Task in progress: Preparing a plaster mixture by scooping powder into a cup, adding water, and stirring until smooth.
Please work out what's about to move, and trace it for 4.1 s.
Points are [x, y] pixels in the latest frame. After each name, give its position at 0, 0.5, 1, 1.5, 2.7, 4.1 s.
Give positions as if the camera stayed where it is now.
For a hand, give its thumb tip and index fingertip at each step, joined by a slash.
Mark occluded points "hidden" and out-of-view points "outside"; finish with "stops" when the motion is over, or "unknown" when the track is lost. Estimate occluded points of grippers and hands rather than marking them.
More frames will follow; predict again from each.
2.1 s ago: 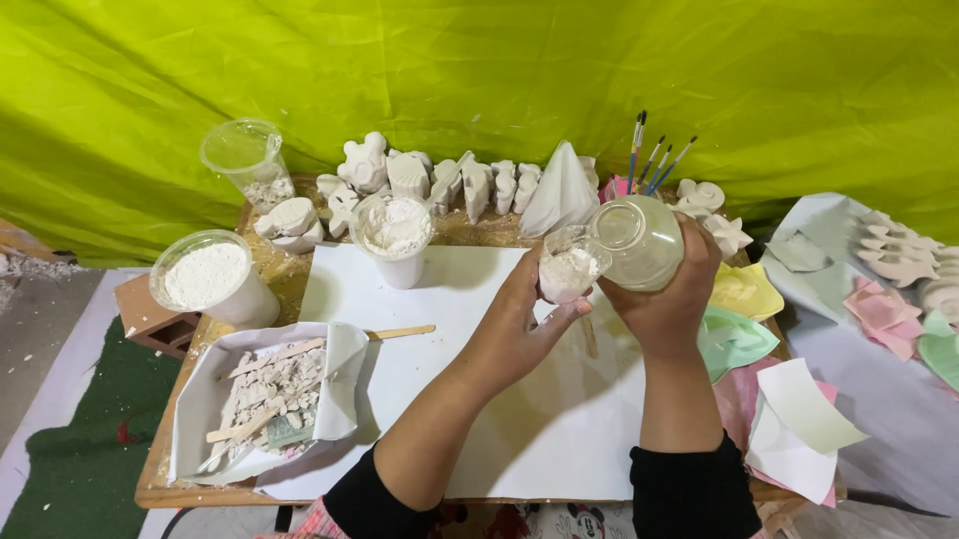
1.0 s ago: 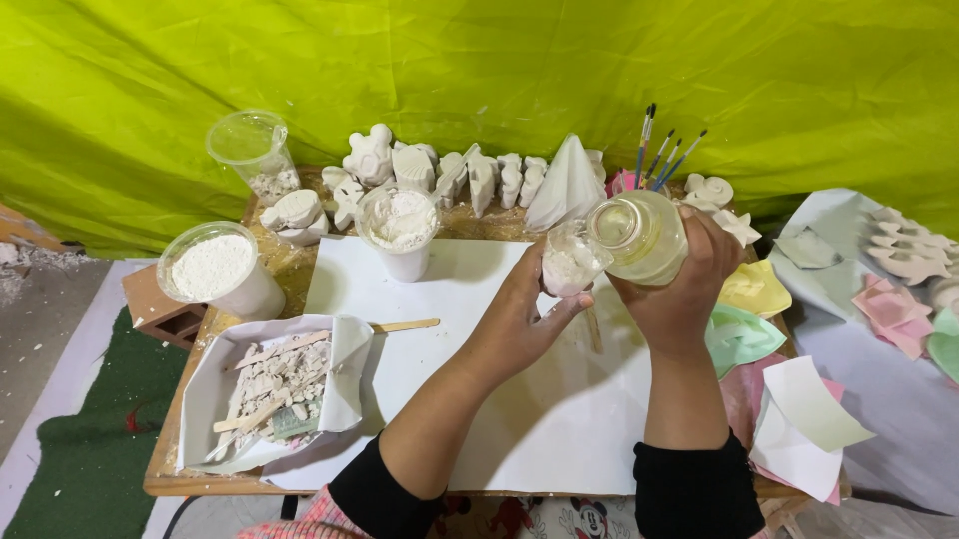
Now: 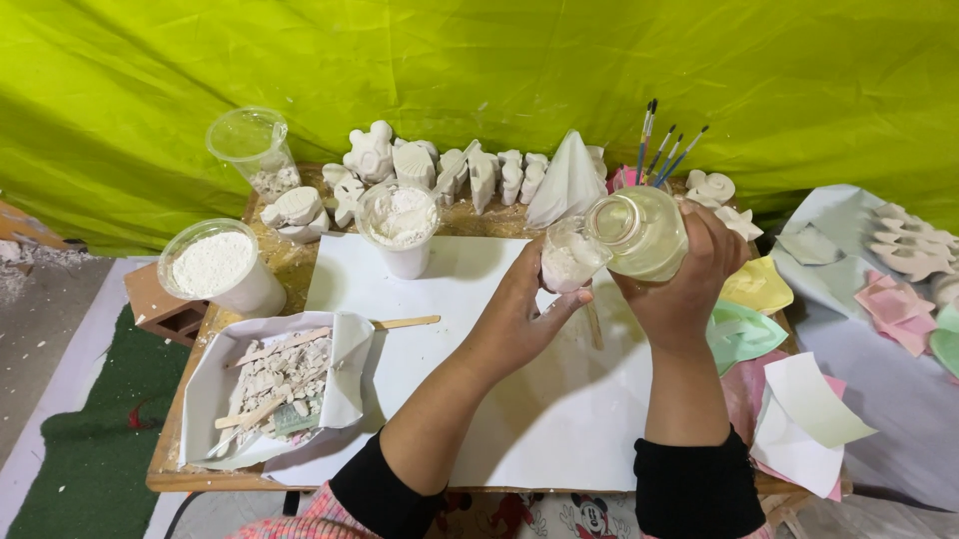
small clear plastic mixing cup: [571, 256] [572, 256] [572, 256] [571, 257] [565, 260] [506, 235]
clear water bottle: [643, 234] [644, 235] [643, 235] [642, 235] [705, 211] [702, 215]
wooden stirring stick: [595, 325] [595, 325] [595, 325] [595, 325] [595, 325] [580, 258]
left hand: [595, 292]/[560, 233] [597, 291]/[561, 233] [600, 291]/[562, 232] [600, 293]/[563, 233] [585, 294]/[557, 237] [526, 264]/[501, 220]
right hand: [601, 243]/[684, 210] [601, 240]/[683, 210] [602, 239]/[681, 210] [597, 241]/[679, 208] [633, 227]/[755, 199] [582, 263]/[586, 261]

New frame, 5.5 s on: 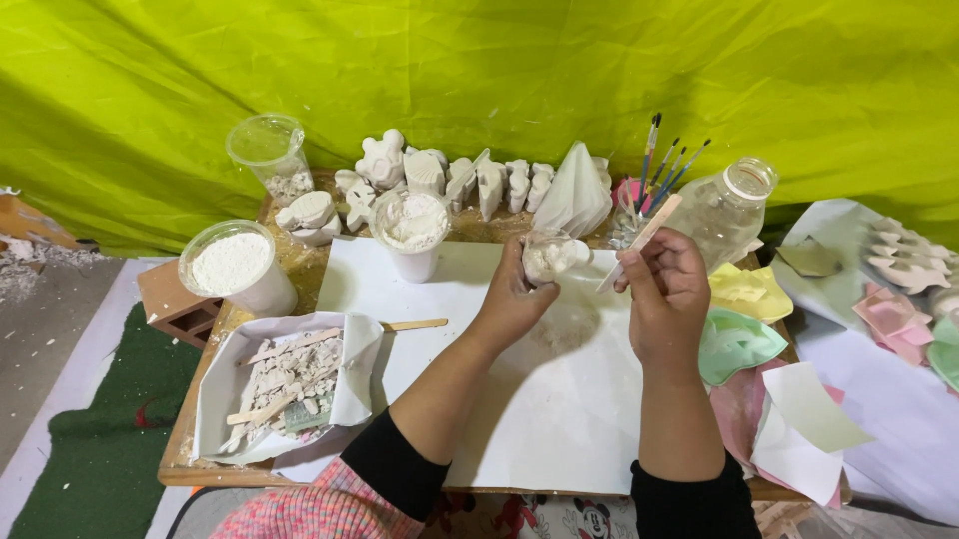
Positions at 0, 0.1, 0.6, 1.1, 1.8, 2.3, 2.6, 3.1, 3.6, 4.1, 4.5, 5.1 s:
small clear plastic mixing cup: [545, 258] [548, 258] [560, 271] [567, 277] [567, 285] [568, 285] [575, 293] [571, 290] [569, 292] [575, 286] [575, 286] [563, 266]
wooden stirring stick: [640, 243] [639, 244] [662, 256] [606, 272] [597, 273] [600, 274] [603, 273] [614, 275] [590, 277] [603, 272] [615, 273] [565, 235]
left hand: [553, 291]/[545, 242] [553, 293]/[549, 242] [563, 302]/[567, 257] [563, 307]/[569, 263] [582, 315]/[572, 268] [582, 314]/[574, 267] [581, 322]/[583, 273] [577, 319]/[579, 271] [578, 320]/[580, 272] [582, 318]/[582, 271] [585, 315]/[580, 272] [585, 298]/[567, 257]
right hand: [632, 253]/[650, 236] [628, 255]/[654, 225] [694, 253]/[698, 215] [634, 259]/[623, 261] [601, 270]/[595, 271] [606, 267]/[604, 271] [607, 265]/[608, 267] [630, 261]/[627, 268] [589, 273]/[588, 281] [613, 263]/[615, 265] [628, 267]/[624, 267] [651, 264]/[729, 249]

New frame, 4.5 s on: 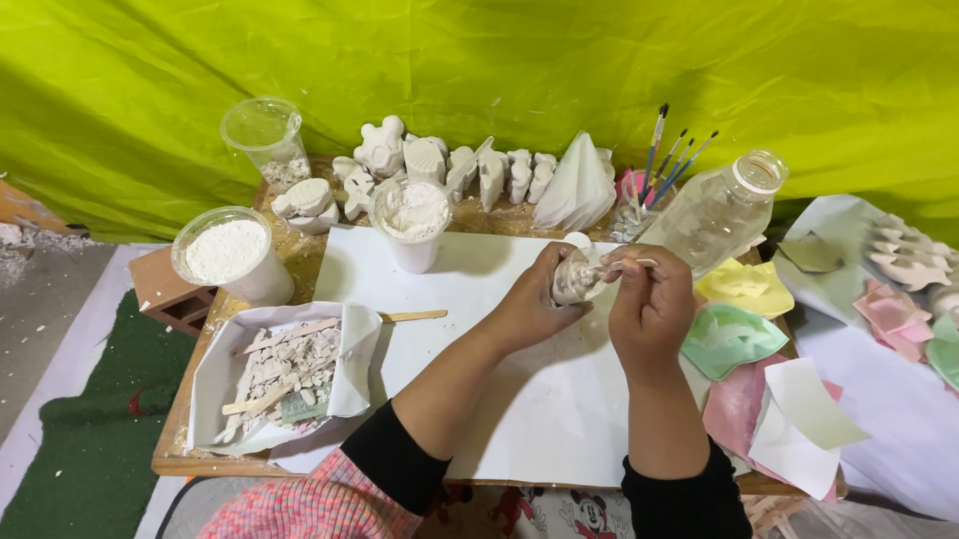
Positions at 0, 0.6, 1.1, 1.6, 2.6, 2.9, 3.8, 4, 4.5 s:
small clear plastic mixing cup: [577, 279] [565, 258] [569, 258] [576, 258] [558, 250] [556, 250] [561, 252] [562, 257] [574, 272]
clear water bottle: [715, 219] [715, 219] [712, 217] [686, 224] [629, 236] [627, 235] [641, 231] [667, 225] [700, 213]
wooden stirring stick: [619, 266] [568, 226] [574, 226] [578, 217] [562, 212] [562, 210] [563, 214] [568, 221] [580, 252]
left hand: [586, 309]/[582, 265] [587, 291]/[568, 249] [589, 290]/[569, 245] [575, 267]/[568, 242] [549, 248]/[553, 228] [549, 247]/[551, 227] [571, 274]/[557, 231] [586, 292]/[563, 235] [587, 311]/[578, 260]
right hand: [633, 260]/[628, 260] [656, 257]/[736, 243] [644, 223]/[771, 219] [635, 233]/[737, 218] [601, 239]/[673, 217] [605, 236]/[667, 219] [597, 238]/[692, 216] [613, 235]/[725, 212] [636, 226]/[752, 204]

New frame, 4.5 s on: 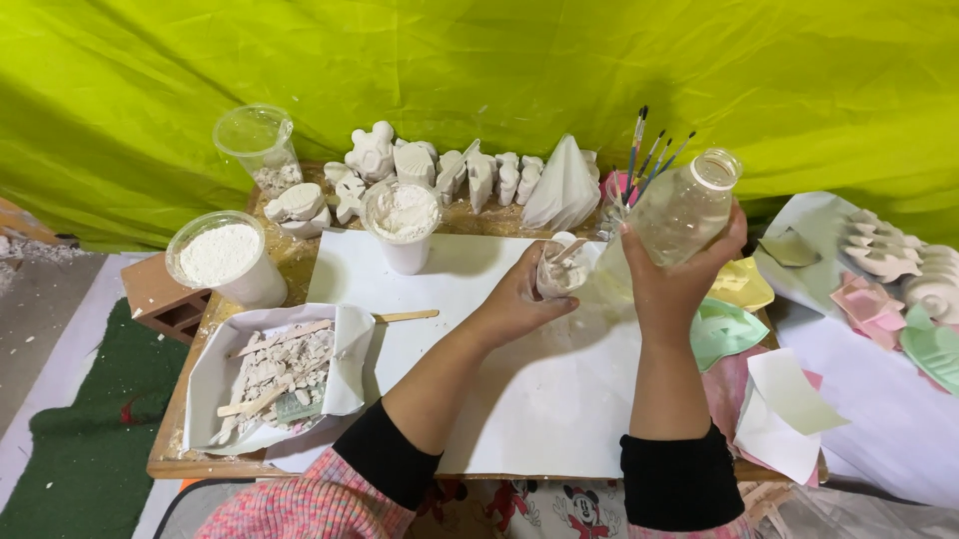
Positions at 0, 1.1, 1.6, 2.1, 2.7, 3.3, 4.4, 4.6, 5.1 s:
wooden stirring stick: [568, 252] [582, 261] [576, 265] [606, 254] [596, 264] [578, 268] [586, 264] [572, 274] [599, 260]
right hand: [621, 226]/[731, 204] [585, 255]/[588, 252] [574, 261]/[574, 260] [622, 248]/[625, 245] [604, 258]/[609, 256] [582, 265]/[578, 265] [596, 260]/[595, 259] [575, 272]/[570, 269] [617, 252]/[616, 247]

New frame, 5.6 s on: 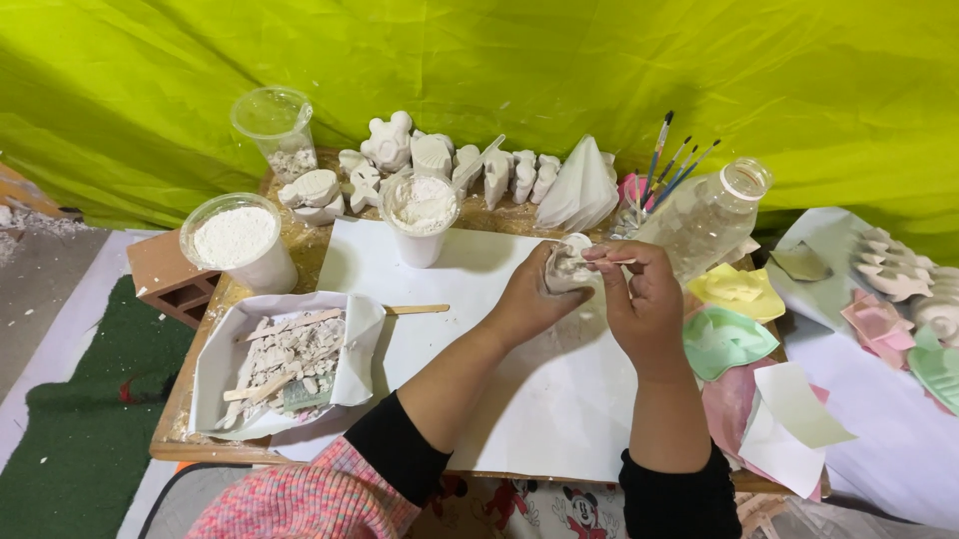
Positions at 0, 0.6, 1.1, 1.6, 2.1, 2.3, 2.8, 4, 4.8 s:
right hand: [604, 259]/[613, 259] [592, 257]/[599, 257] [611, 251]/[615, 255] [599, 254]/[602, 256] [620, 253]/[624, 256] [603, 252]/[607, 254] [606, 253]/[611, 257] [582, 265]/[586, 267] [615, 257]/[623, 260]

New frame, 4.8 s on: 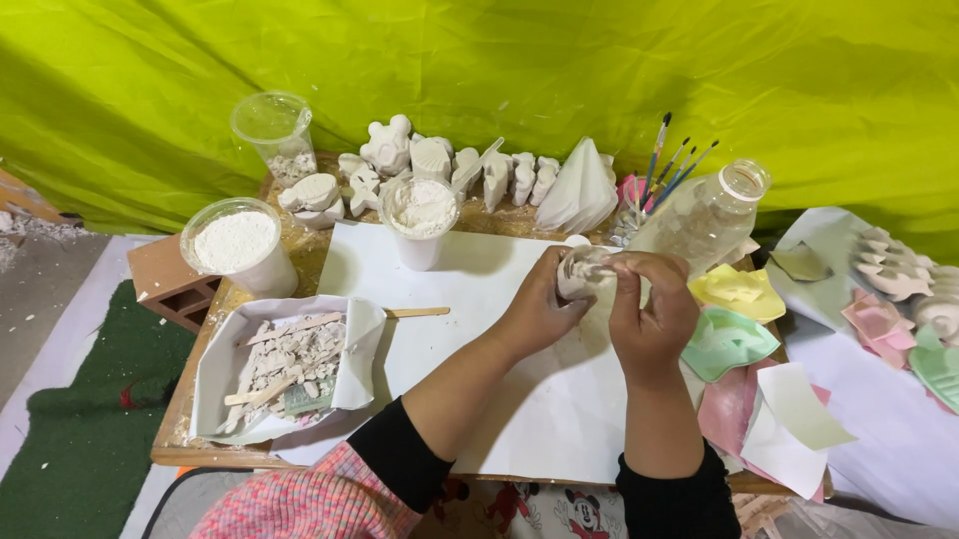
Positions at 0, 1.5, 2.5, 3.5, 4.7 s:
small clear plastic mixing cup: [581, 275] [574, 282] [583, 272] [566, 249] [568, 250]
clear water bottle: [701, 223] [701, 223] [701, 223] [707, 221] [632, 244]
wooden stirring stick: [602, 266] [585, 278] [603, 260] [582, 221] [584, 217]
left hand: [590, 297]/[582, 262] [588, 298]/[590, 265] [589, 294]/[582, 258] [594, 272]/[571, 241] [585, 264]/[559, 197]
right hand: [618, 261]/[626, 264] [585, 268]/[587, 271] [628, 258]/[631, 263] [640, 232]/[766, 216] [591, 251]/[673, 222]

